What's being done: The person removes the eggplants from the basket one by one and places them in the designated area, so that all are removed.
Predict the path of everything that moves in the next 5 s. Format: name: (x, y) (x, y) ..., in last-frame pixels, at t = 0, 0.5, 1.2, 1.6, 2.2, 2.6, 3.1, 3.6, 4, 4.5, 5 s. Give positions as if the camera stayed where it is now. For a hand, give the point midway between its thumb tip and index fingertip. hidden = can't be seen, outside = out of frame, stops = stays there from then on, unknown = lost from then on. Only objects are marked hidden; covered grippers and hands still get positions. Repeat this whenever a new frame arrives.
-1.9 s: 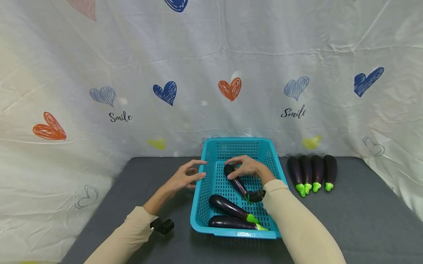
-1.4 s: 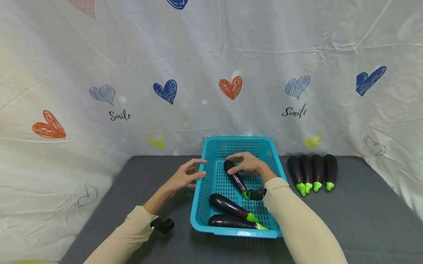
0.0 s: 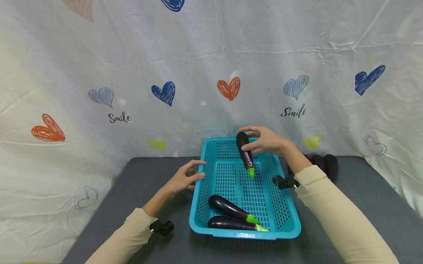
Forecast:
purple eggplant with green stem: (246, 153) (255, 149) (272, 148) (286, 147) (311, 151) (324, 159) (337, 166) (346, 168) (346, 171) (345, 172) (343, 173)
right hand: (240, 140) (252, 135) (272, 134) (289, 133) (315, 135) (327, 143) (337, 149) (347, 152) (347, 157) (345, 159) (346, 161)

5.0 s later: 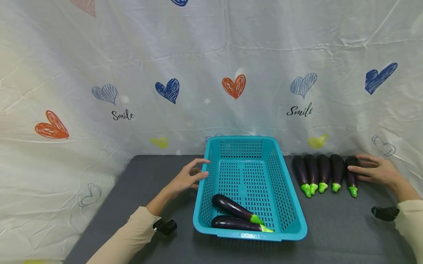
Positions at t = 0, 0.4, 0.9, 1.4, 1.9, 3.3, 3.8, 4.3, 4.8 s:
right hand: (353, 162) (356, 161) (352, 152) (323, 138) (294, 133) (248, 149) (250, 175) (240, 194) (229, 197)

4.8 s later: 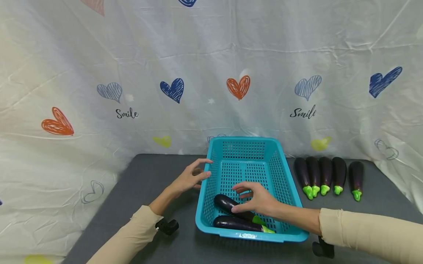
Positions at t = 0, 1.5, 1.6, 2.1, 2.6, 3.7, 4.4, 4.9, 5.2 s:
purple eggplant with green stem: (237, 208) (235, 199) (235, 198) (238, 187) (247, 181) (268, 174) (296, 172) (325, 169) (339, 174)
right hand: (231, 197) (226, 191) (227, 189) (231, 177) (244, 164) (271, 157) (301, 156) (333, 156) (346, 163)

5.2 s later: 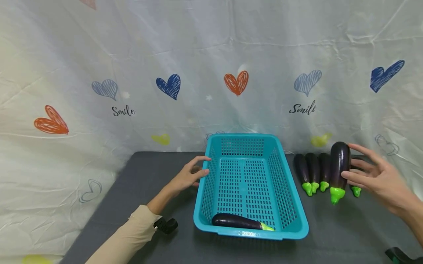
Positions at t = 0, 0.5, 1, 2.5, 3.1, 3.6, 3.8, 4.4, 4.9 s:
purple eggplant with green stem: (339, 171) (363, 178) (381, 179) (384, 176) (377, 176) stops
right hand: (346, 159) (361, 165) (379, 165) (384, 165) (379, 167) (379, 159) (370, 154) (331, 151) (309, 157)

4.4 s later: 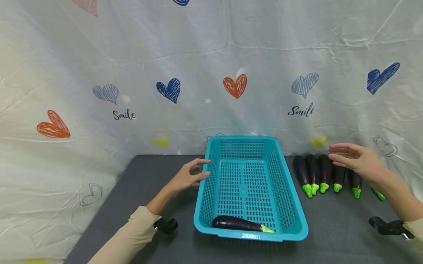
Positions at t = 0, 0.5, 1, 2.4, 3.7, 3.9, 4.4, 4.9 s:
right hand: (329, 153) (308, 159) (287, 166) (245, 197) (226, 215) (223, 217) (219, 217) (218, 210)

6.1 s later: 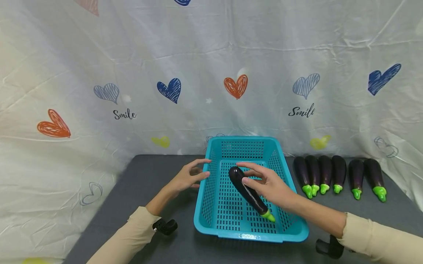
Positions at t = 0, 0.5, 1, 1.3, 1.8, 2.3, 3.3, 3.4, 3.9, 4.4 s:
purple eggplant with lime stem: (250, 192) (258, 188) (264, 185) (271, 182) (292, 172) (318, 169) (328, 194) (328, 197) (327, 210) (331, 217)
right hand: (239, 172) (251, 164) (263, 169) (273, 165) (297, 156) (324, 155) (332, 179) (332, 181) (327, 194) (330, 201)

